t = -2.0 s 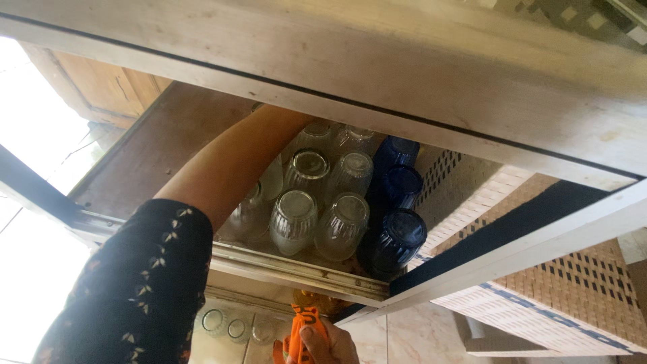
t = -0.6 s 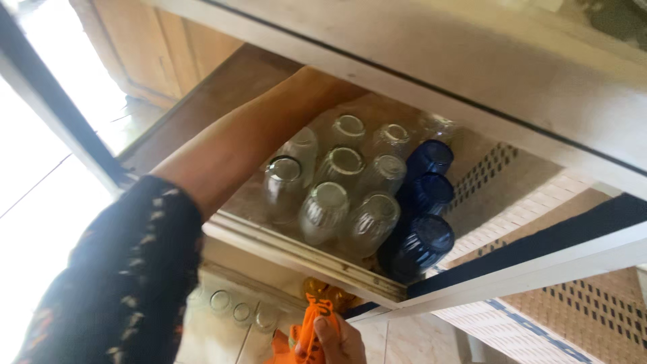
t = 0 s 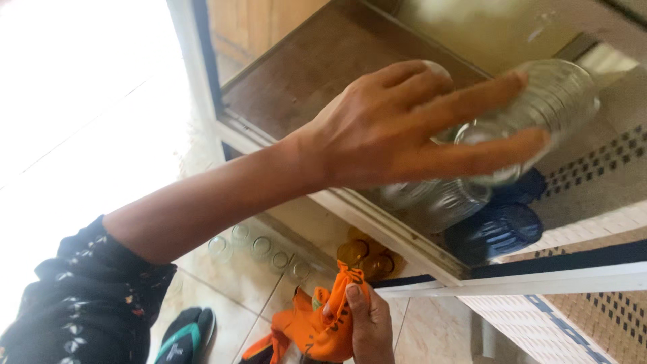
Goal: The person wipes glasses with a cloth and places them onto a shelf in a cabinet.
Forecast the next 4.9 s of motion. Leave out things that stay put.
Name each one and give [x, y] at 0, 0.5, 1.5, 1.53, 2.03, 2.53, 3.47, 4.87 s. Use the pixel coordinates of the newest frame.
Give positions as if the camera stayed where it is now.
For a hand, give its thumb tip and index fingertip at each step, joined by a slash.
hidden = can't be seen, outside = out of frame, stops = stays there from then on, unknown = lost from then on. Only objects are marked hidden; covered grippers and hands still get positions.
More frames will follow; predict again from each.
orange cloth: [321, 324] [317, 323] [293, 346] [295, 344] [295, 345] outside outside outside
clear drinking glass: [528, 119] [290, 233] [256, 278] [257, 278] [268, 279] [268, 279] hidden hidden
clear drinking glass: hidden hidden hidden hidden [235, 288] [196, 322] hidden hidden
left hand: [442, 128]/[510, 145] [267, 274]/[266, 239] [253, 291]/[264, 265] [253, 291]/[265, 264] [239, 301]/[241, 273] [210, 332]/[194, 283] outside/[226, 344] outside
right hand: [354, 286]/[335, 299] [361, 290]/[343, 301] [330, 315]/[316, 335] [330, 314]/[315, 335] [328, 310]/[312, 325] [331, 348]/[338, 330] outside outside

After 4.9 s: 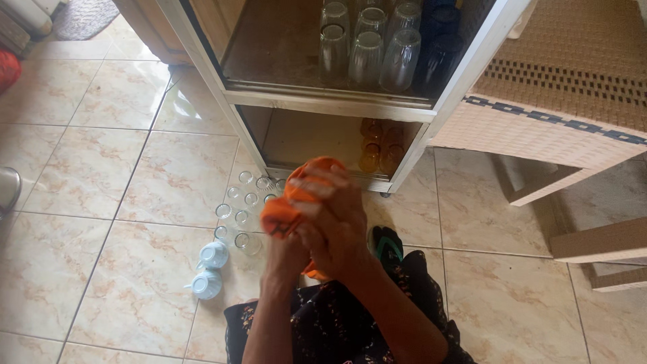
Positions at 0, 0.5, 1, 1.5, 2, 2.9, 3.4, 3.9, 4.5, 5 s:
orange cloth: [298, 197] [330, 207] [340, 201] [321, 176] [338, 206] [321, 194] [321, 201] [330, 195] [292, 190] [316, 191]
clear drinking glass: hidden hidden hidden hidden [315, 195] [301, 194] [293, 203] [305, 200] [275, 195] [292, 201]
left hand: [310, 203]/[315, 197] [294, 195]/[327, 196] [309, 196]/[332, 200] [297, 194]/[317, 189] [316, 199]/[307, 176] [296, 197]/[295, 176] [285, 204]/[289, 182] [299, 203]/[298, 173] [297, 200]/[295, 179] [295, 197]/[292, 180]
right hand: [316, 209]/[305, 188] [341, 216]/[327, 188] [350, 199]/[340, 184] [324, 203]/[326, 166] [337, 176]/[327, 153] [316, 193]/[308, 167] [325, 183]/[310, 165] [337, 176]/[322, 159] [294, 220]/[291, 186] [315, 186]/[311, 162]

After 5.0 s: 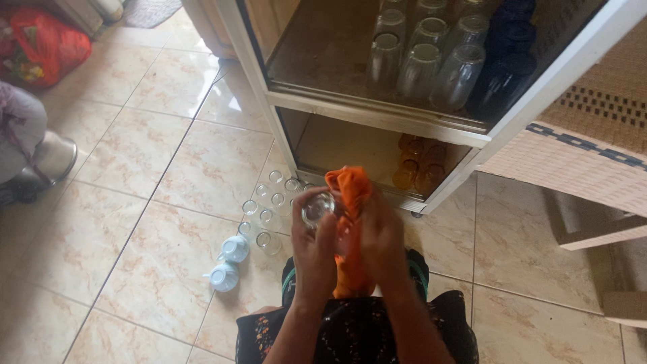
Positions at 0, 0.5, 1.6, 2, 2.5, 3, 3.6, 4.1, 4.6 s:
orange cloth: [351, 207] [374, 203] [322, 211] [319, 215] [317, 223] [320, 223] [341, 224] [362, 252] [379, 241]
clear drinking glass: [323, 214] [325, 210] [291, 206] [295, 201] [284, 214] [280, 219] [316, 227] [298, 222] [347, 250]
left hand: [327, 211]/[325, 191] [337, 214]/[322, 184] [287, 210]/[305, 192] [286, 206]/[313, 191] [261, 210]/[293, 199] [255, 223]/[287, 203] [309, 217]/[325, 207] [233, 220]/[268, 185] [358, 256]/[340, 205]
right hand: [350, 203]/[348, 175] [404, 172]/[383, 167] [308, 247]/[315, 220] [303, 247]/[317, 206] [318, 247]/[321, 208] [336, 245]/[335, 208] [332, 262]/[331, 216] [403, 207]/[378, 198] [391, 209]/[355, 193]

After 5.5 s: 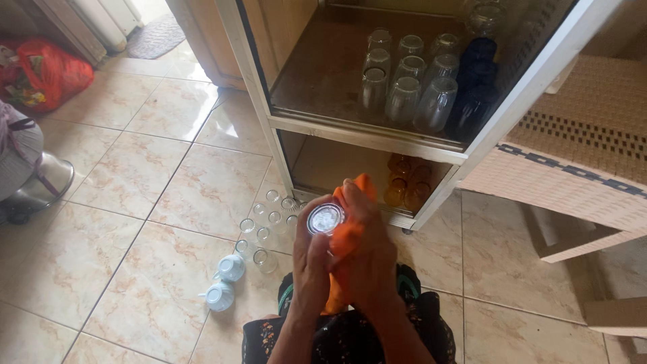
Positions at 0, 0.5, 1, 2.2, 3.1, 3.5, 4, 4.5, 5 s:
orange cloth: [349, 227] [362, 244] [356, 235] [343, 226] [334, 233] [360, 239] [348, 235] [340, 240] [333, 242]
clear drinking glass: [327, 224] [335, 241] [328, 238] [308, 222] [310, 217] [334, 244] [324, 228] [310, 231] [291, 233]
left hand: [319, 232]/[323, 197] [336, 243]/[334, 210] [329, 237]/[324, 206] [313, 230]/[321, 207] [340, 245]/[341, 214] [341, 245]/[353, 221] [325, 231]/[334, 210] [305, 233]/[318, 208] [283, 237]/[298, 207]
right hand: [340, 232]/[348, 196] [364, 232]/[358, 194] [367, 222]/[358, 187] [332, 256]/[337, 213] [323, 262]/[328, 220] [346, 239]/[361, 197] [336, 237]/[351, 198] [336, 239]/[342, 202] [332, 244]/[333, 204]

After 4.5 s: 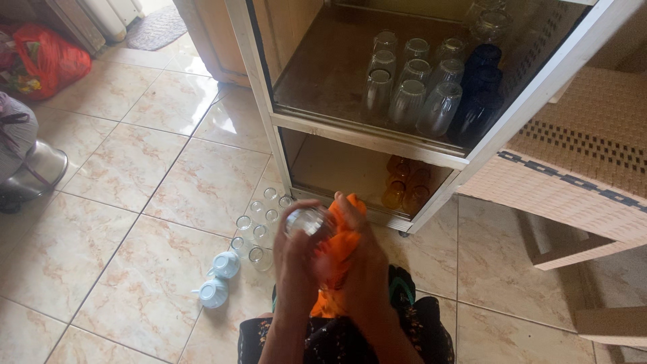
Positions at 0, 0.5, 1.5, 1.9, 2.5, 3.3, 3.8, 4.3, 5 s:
orange cloth: [342, 241] [335, 242] [327, 253] [378, 278] [345, 240] [338, 247] [346, 250] [357, 252] [361, 250]
clear drinking glass: [311, 231] [293, 232] [282, 234] [301, 236] [326, 216] [327, 224] [333, 227] [342, 236] [331, 246]
left hand: [307, 233]/[320, 207] [285, 237]/[299, 206] [246, 232]/[270, 204] [273, 224]/[278, 198] [323, 222]/[330, 194] [337, 234]/[332, 210] [336, 233]/[340, 208] [349, 238]/[352, 213] [335, 251]/[340, 216]
right hand: [338, 240]/[344, 202] [334, 244]/[336, 204] [335, 241]/[332, 211] [381, 230]/[371, 210] [351, 234]/[356, 204] [320, 255]/[336, 210] [333, 248]/[347, 207] [360, 236]/[360, 202] [352, 232]/[357, 197]

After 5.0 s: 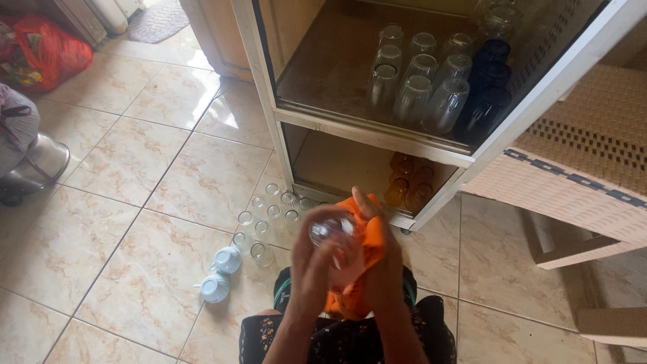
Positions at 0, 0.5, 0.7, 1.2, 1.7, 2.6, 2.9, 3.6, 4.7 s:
orange cloth: [366, 248] [352, 250] [351, 247] [356, 247] [371, 238] [412, 269] [435, 256] [394, 262] [397, 269]
clear drinking glass: [336, 243] [314, 237] [325, 234] [336, 232] [335, 231] [367, 250] [389, 259] [366, 242] [380, 271]
left hand: [340, 249]/[346, 213] [311, 236]/[316, 206] [332, 240]/[330, 210] [341, 242]/[333, 205] [342, 240]/[324, 199] [343, 227]/[367, 223] [410, 274]/[384, 231] [364, 240]/[364, 221] [396, 299]/[388, 250]
right hand: [357, 229]/[363, 194] [347, 236]/[354, 200] [361, 247]/[358, 206] [358, 235]/[353, 205] [371, 228]/[380, 193] [427, 286]/[461, 243] [468, 219]/[456, 184] [429, 241]/[440, 214] [415, 240]/[426, 211]

